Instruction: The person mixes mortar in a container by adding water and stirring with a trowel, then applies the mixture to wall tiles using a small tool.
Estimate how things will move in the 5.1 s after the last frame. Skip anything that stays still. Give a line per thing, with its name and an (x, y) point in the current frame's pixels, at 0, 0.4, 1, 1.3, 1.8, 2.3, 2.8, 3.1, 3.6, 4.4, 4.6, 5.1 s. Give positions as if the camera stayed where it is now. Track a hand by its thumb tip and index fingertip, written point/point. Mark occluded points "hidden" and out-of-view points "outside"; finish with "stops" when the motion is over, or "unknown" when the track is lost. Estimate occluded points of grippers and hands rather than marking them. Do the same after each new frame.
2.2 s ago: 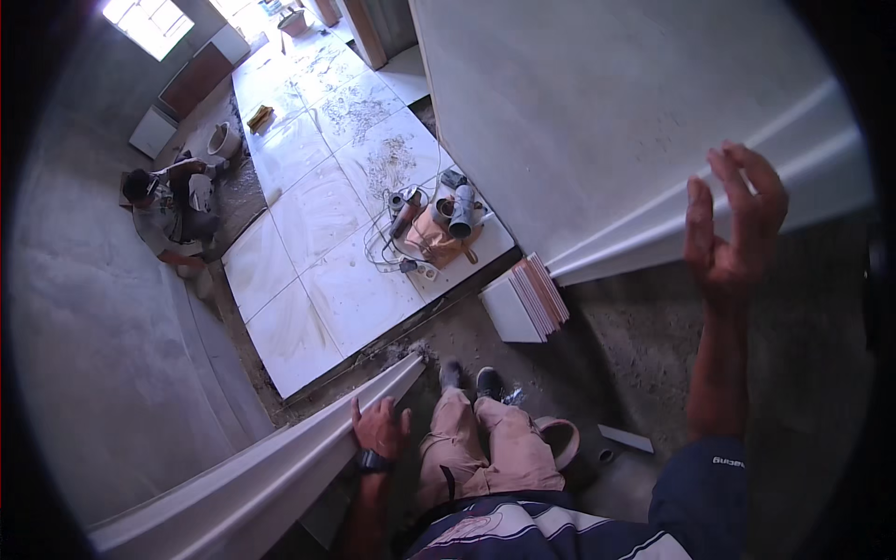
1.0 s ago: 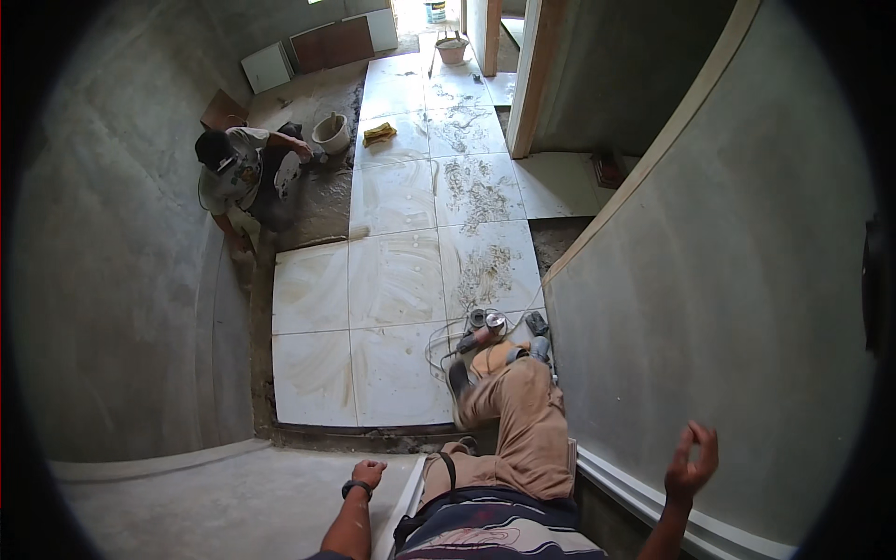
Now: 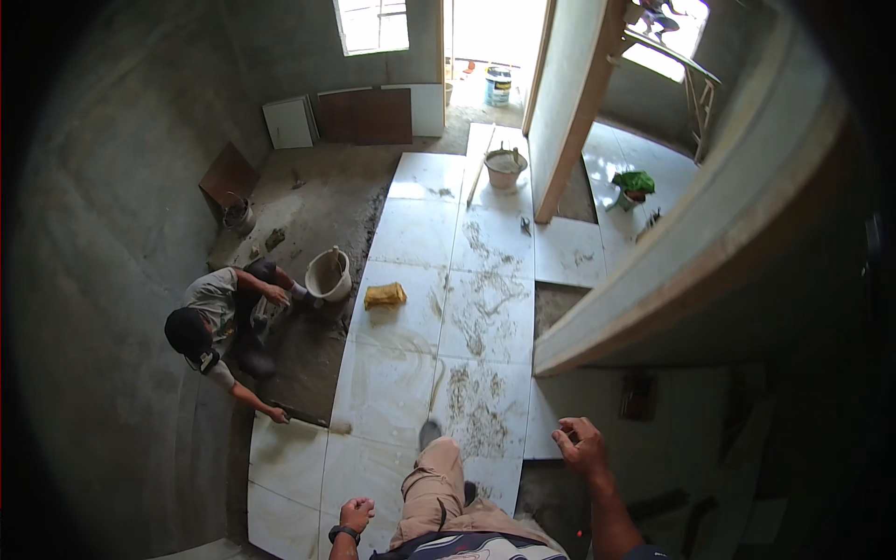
left hand: (370, 500)/(367, 502) (375, 376)/(370, 380) (486, 125)/(482, 121) (474, 104)/(471, 103) (457, 83)/(457, 85) (484, 91)/(481, 96) (446, 81)/(443, 86) (440, 79)/(437, 85) (412, 71)/(410, 75) (409, 88)/(412, 94) (404, 79)/(405, 84) (397, 56)/(396, 63)
right hand: (557, 435)/(563, 425) (571, 370)/(576, 371) (573, 171)/(582, 173) (564, 121)/(572, 127) (520, 66)/(525, 65) (538, 47)/(540, 45) (531, 62)/(534, 65) (494, 56)/(495, 58) (417, 62)/(416, 65) (406, 86)/(408, 91) (402, 80)/(408, 85) (391, 61)/(391, 67)

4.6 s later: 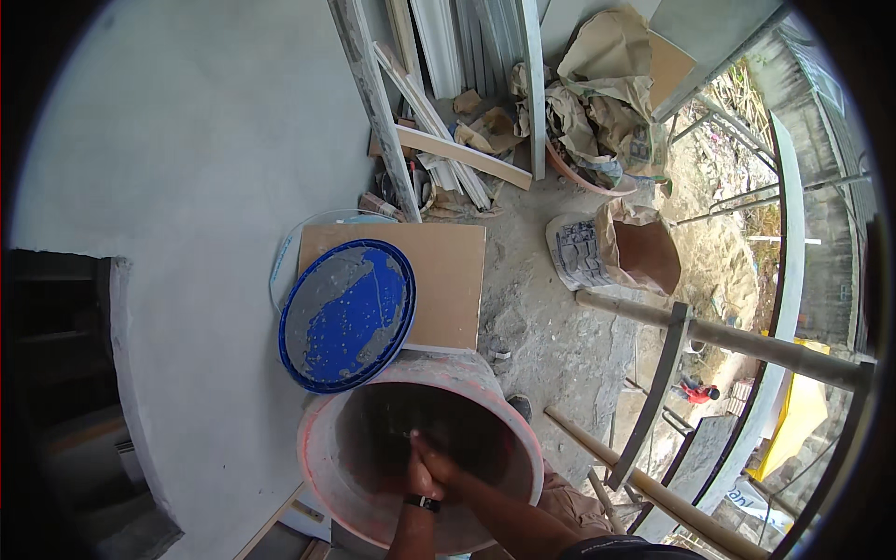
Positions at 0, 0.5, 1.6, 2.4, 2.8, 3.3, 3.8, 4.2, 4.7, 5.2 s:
small square metal scraper: hidden hidden (432, 184) (434, 177) (480, 187) (475, 478) (482, 507) (472, 510) (505, 514) (540, 502)
left hand: (412, 442)/(430, 430) (401, 496)/(421, 464) (424, 395)/(425, 413) (421, 391)/(427, 405) (428, 369)/(434, 384) (425, 492)/(443, 472) (484, 527)/(477, 523) (488, 534)/(464, 526) (490, 522)/(494, 512) (496, 524)/(487, 514)
right hand: (417, 435)/(410, 440) (416, 455)/(419, 434) (425, 193)/(432, 201) (443, 189)/(450, 200) (494, 199)/(501, 215) (502, 490)/(509, 485) (501, 520)/(505, 500) (479, 510)/(490, 499) (506, 531)/(517, 521) (543, 515)/(542, 504)

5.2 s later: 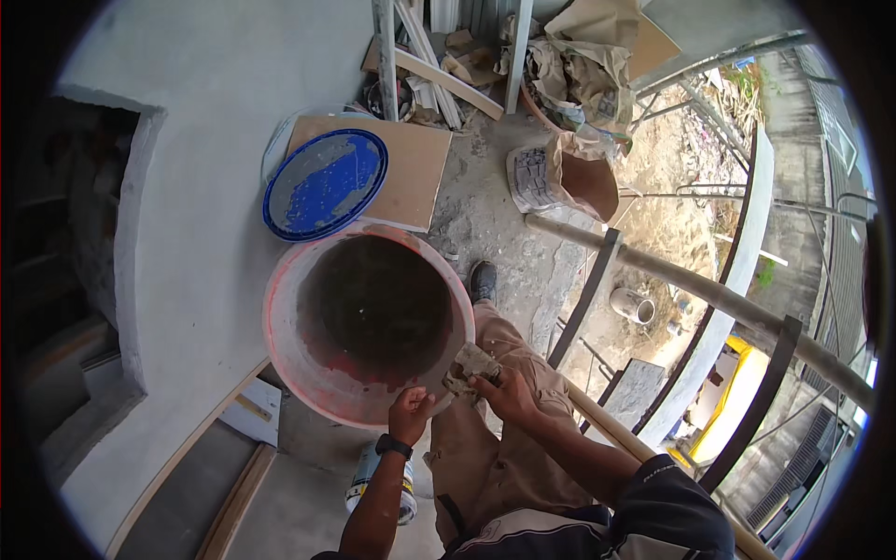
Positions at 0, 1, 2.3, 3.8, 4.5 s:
small square metal scraper: (472, 368) (460, 329) (453, 330) (456, 321) (471, 303)
left hand: (432, 397)/(424, 389) (426, 314)/(445, 320) (428, 321)/(437, 331) (394, 305)/(416, 299) (407, 277)/(414, 295)
right hand: (474, 380)/(474, 373) (472, 339)/(458, 314) (465, 342)/(447, 319) (469, 338)/(457, 310) (484, 312)/(480, 310)

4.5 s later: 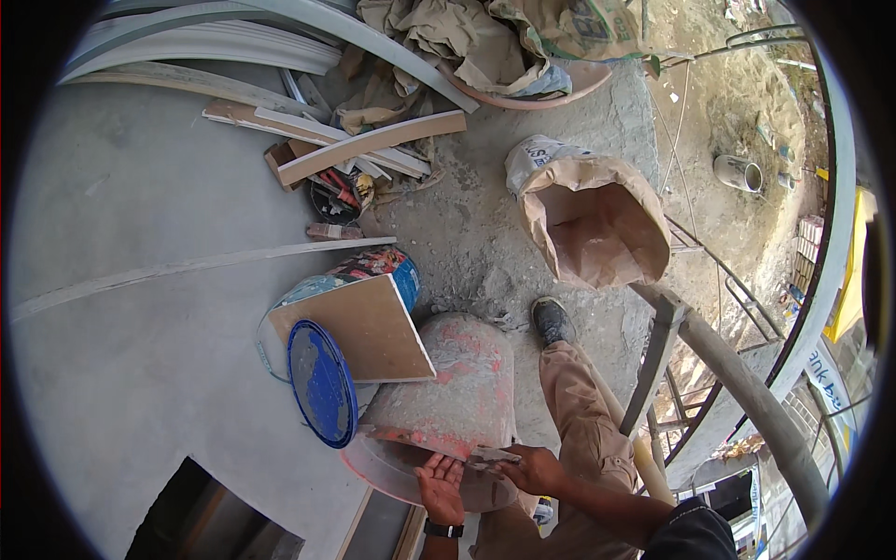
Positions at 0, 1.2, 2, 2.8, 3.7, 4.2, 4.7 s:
small square metal scraper: (490, 456) (466, 545) outside hidden outside outside outside
left hand: (414, 472)/(440, 454) (444, 545)/(442, 531) outside outside outside outside outside
right hand: (502, 466)/(503, 455) (469, 553)/(471, 540) outside outside outside outside outside

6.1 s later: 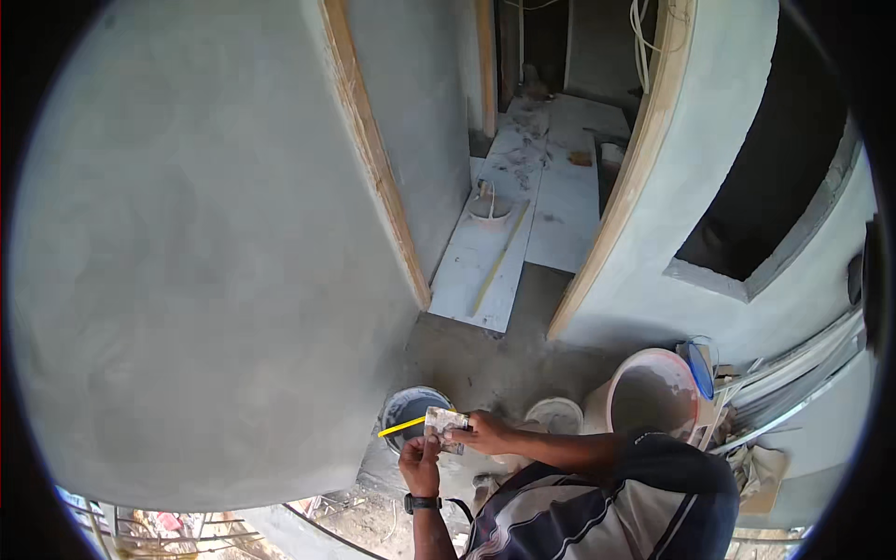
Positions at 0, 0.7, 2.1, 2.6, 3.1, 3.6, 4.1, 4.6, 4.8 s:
small square metal scraper: (447, 428) (494, 272) (555, 175) (597, 194) (587, 155) (565, 108) (568, 91) (567, 92) (564, 83)
left hand: (431, 441)/(430, 445) (481, 276)/(474, 280) (530, 162)/(525, 160) (547, 156)/(541, 156) (534, 127)/(529, 129) (515, 78)/(511, 80) (519, 65)/(515, 68) (516, 56)/(512, 58) (517, 49)/(515, 51)
right hand: (448, 436)/(451, 432) (497, 277)/(497, 282) (557, 173)/(558, 183) (597, 190)/(599, 201) (588, 152)/(589, 157) (564, 106)/(566, 111) (568, 91)/(569, 92) (566, 91)/(568, 94) (563, 82)/(564, 84)

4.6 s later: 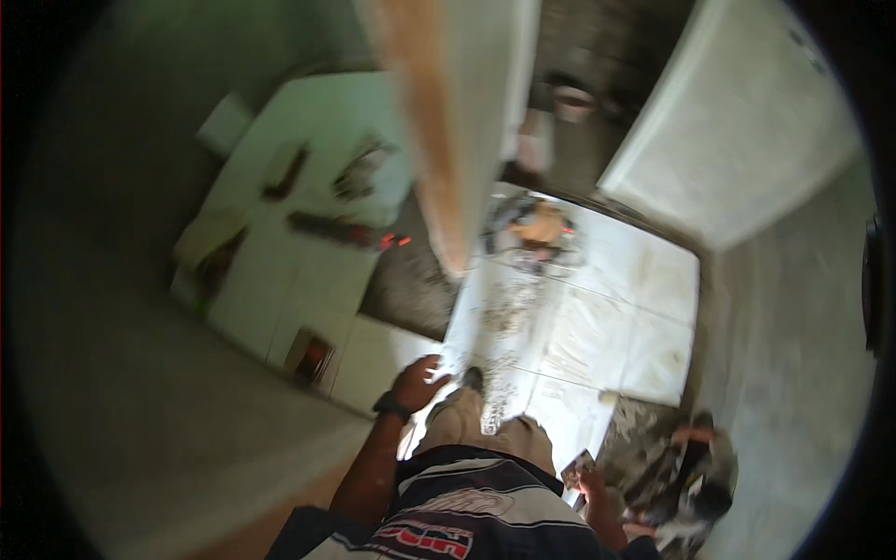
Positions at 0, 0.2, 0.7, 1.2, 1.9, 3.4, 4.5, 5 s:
small square metal scraper: (578, 470) (586, 448) (613, 371) (676, 207) (629, 119) (673, 163) (695, 139) (656, 117)
left hand: (450, 383)/(439, 362) (471, 307)/(464, 289) (542, 174)/(533, 163) (565, 115)/(559, 109) (555, 79)/(545, 79) (653, 93)/(651, 98) (674, 110)/(672, 114) (608, 105)/(598, 106)
right hand: (574, 473)/(580, 468) (585, 447)/(584, 447) (614, 370)/(612, 371) (677, 207)/(674, 213) (629, 118)/(630, 123) (675, 161)/(668, 164) (694, 135)/(692, 140) (658, 119)/(661, 123)

